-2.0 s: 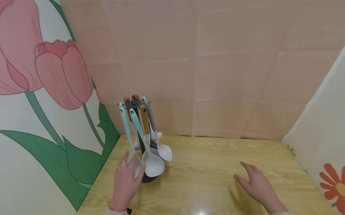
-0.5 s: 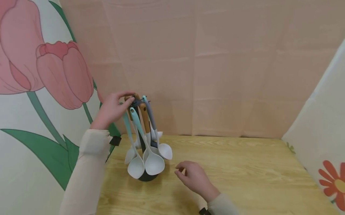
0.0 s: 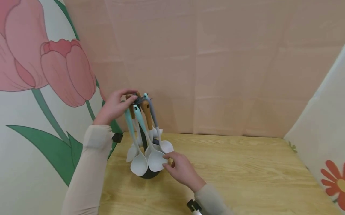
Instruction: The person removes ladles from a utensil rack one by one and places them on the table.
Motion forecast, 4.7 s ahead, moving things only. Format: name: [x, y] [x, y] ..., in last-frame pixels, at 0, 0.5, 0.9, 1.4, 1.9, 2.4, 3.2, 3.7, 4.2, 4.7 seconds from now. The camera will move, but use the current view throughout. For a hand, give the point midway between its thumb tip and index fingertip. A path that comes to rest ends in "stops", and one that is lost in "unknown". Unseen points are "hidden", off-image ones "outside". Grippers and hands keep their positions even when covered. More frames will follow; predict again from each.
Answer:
gray ladle with teal handle: [150, 145] [151, 142] [153, 141] [155, 143] [153, 145] [155, 148] [157, 147] [160, 150] [166, 152] [172, 158]
right hand: [170, 162] [163, 152] [162, 147] [161, 144] [159, 145] [158, 147] [161, 148] [165, 151] [171, 151] [177, 156]

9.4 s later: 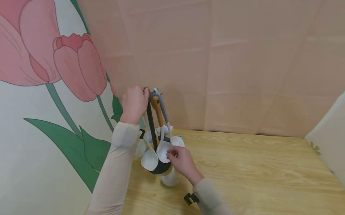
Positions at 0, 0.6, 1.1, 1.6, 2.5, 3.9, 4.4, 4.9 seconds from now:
white ladle with wooden handle: [162, 131] [162, 131] [160, 133] [161, 134] [162, 137] [179, 145] [188, 148] [189, 153]
right hand: [174, 154] [169, 138] [165, 139] [167, 139] [167, 141] [184, 147] [193, 150] [196, 153]

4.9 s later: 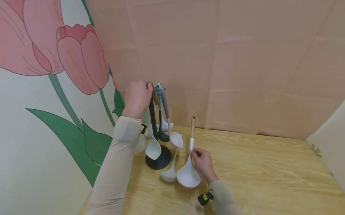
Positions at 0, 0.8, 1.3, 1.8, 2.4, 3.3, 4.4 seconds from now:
white ladle with wooden handle: [191, 150] [189, 159] stops
right hand: [197, 151] [196, 158] [196, 160] [196, 164] [195, 164] [199, 159] [194, 152]

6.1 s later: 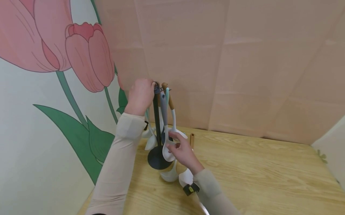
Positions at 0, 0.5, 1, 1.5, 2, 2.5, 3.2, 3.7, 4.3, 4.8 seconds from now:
white ladle with blue-gray handle: [166, 128] [166, 129] [168, 132] [169, 134] [170, 135] stops

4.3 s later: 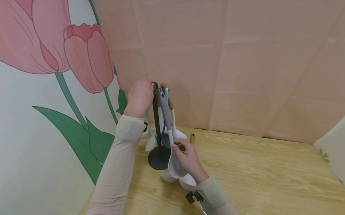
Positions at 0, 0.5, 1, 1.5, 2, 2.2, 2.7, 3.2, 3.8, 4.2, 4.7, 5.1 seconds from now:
white ladle with blue-gray handle: [171, 137] [171, 137] [173, 138] [178, 140] [184, 143] [188, 146] [196, 150] [204, 154] [212, 159] [211, 162] [207, 164] [207, 164]
right hand: [177, 144] [178, 144] [179, 144] [183, 145] [190, 149] [193, 150] [201, 154] [209, 157] [218, 163] [218, 165] [214, 167] [214, 168]

